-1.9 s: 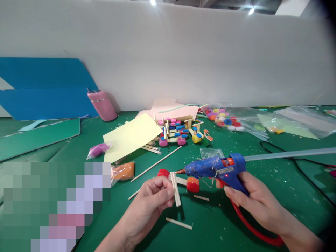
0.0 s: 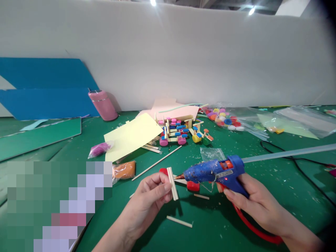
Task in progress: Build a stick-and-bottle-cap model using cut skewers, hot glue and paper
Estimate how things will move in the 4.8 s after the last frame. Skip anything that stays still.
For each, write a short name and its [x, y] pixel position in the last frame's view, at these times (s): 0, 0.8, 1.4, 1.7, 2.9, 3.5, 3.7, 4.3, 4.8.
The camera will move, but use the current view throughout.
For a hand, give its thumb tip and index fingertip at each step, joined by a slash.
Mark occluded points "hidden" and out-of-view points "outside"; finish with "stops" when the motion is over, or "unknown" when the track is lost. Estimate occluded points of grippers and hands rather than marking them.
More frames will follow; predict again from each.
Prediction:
glued pair of short wooden sticks: [172, 183] [170, 182] [169, 181] [169, 182] [167, 179] stops
left hand: [174, 183]/[169, 188] [171, 182]/[169, 188] [170, 181]/[167, 188] [169, 180]/[168, 187] [168, 180]/[167, 184] [167, 178]/[165, 184] [166, 178]/[164, 183] [166, 177]/[163, 183] [167, 180]/[165, 186]

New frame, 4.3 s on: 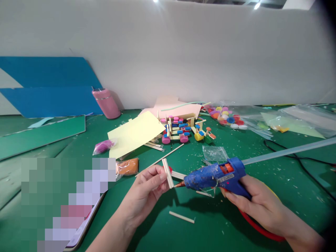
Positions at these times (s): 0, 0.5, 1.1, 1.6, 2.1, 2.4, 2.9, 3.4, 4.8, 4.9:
blue hot glue gun: [218, 175] [218, 174] [218, 170] [218, 173] [218, 174] [217, 174] [215, 171] [245, 138] [238, 155] [238, 155]
glued pair of short wooden sticks: [168, 173] [170, 175] [172, 179] [171, 177] [169, 175] [169, 174] [168, 173] [167, 172] [164, 170] [164, 170]
left hand: [168, 173]/[166, 179] [169, 176]/[168, 181] [173, 178]/[170, 184] [171, 178]/[169, 183] [169, 175]/[168, 180] [169, 174]/[166, 179] [168, 174]/[167, 180] [167, 173]/[165, 178] [164, 172]/[162, 176] [164, 172]/[162, 176]
right hand: [227, 194]/[224, 193] [228, 192]/[222, 192] [227, 190]/[222, 189] [228, 192]/[222, 191] [229, 193]/[223, 192] [228, 194]/[223, 192] [226, 189]/[221, 186] [252, 156]/[247, 156] [191, 221]/[185, 226] [194, 219]/[186, 225]

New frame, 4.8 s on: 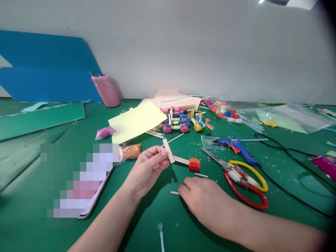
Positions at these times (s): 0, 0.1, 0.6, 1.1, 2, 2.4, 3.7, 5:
glued pair of short wooden sticks: [169, 150] [169, 151] [174, 156] [184, 167] [186, 169] [186, 170] [187, 170] [183, 167]
short wooden stick: [181, 194] [181, 192] [191, 163] [192, 166] [191, 168] [191, 168] [190, 168] [187, 165]
left hand: [169, 152]/[167, 156] [168, 152]/[166, 156] [175, 156]/[173, 161] [185, 166]/[181, 172] [189, 168]/[183, 173] [189, 169]/[184, 174] [189, 169]/[184, 174] [184, 165]/[180, 171]
right hand: [190, 195]/[184, 199] [192, 193]/[185, 199] [188, 166]/[191, 169] [187, 167]/[192, 169] [187, 169]/[191, 172] [188, 169]/[191, 172] [187, 168]/[189, 171] [186, 168]/[188, 172]

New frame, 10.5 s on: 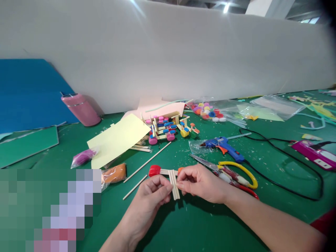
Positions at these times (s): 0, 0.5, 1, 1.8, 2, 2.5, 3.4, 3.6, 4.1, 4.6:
glued pair of short wooden sticks: [173, 184] [173, 185] [173, 185] [172, 184] [173, 184] [174, 186] [177, 200] [177, 193] [178, 177] [179, 175]
short wooden stick: [176, 184] [176, 184] [176, 185] [176, 183] [177, 184] [177, 185] [181, 201] [180, 194] [179, 180] [181, 178]
left hand: [174, 184]/[170, 192] [174, 184]/[169, 193] [174, 184]/[169, 192] [173, 182]/[169, 191] [174, 183]/[170, 192] [175, 184]/[170, 192] [178, 197]/[175, 202] [173, 187]/[173, 193] [176, 190]/[178, 178] [177, 189]/[181, 181]
right hand: [176, 185]/[180, 191] [174, 188]/[180, 192] [174, 187]/[180, 192] [175, 180]/[178, 186] [174, 183]/[179, 189] [175, 183]/[180, 190] [180, 199]/[170, 195] [180, 192]/[173, 188] [179, 182]/[174, 174] [181, 178]/[176, 172]

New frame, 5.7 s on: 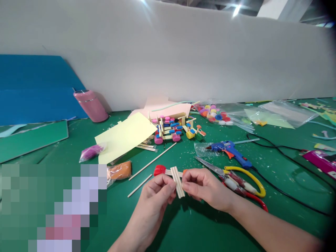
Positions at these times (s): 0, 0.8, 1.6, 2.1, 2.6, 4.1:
glued pair of short wooden sticks: [177, 183] [178, 182] [177, 182] [176, 185] [157, 170] [157, 165]
short wooden stick: [180, 181] [181, 182] [180, 181] [179, 184] [161, 168] [159, 163]
stick chassis with red and orange bottle-cap wheels: [171, 173] [171, 173] [171, 173] [171, 173] [171, 173] [168, 182]
left hand: [177, 182]/[174, 193] [178, 182]/[175, 193] [178, 181]/[174, 191] [178, 183]/[176, 191] [160, 169]/[157, 173] [158, 168]/[160, 169]
right hand: [181, 187]/[187, 192] [180, 186]/[187, 193] [178, 197]/[185, 205] [179, 203]/[188, 208] [190, 177]/[196, 192] [176, 214]/[186, 200]

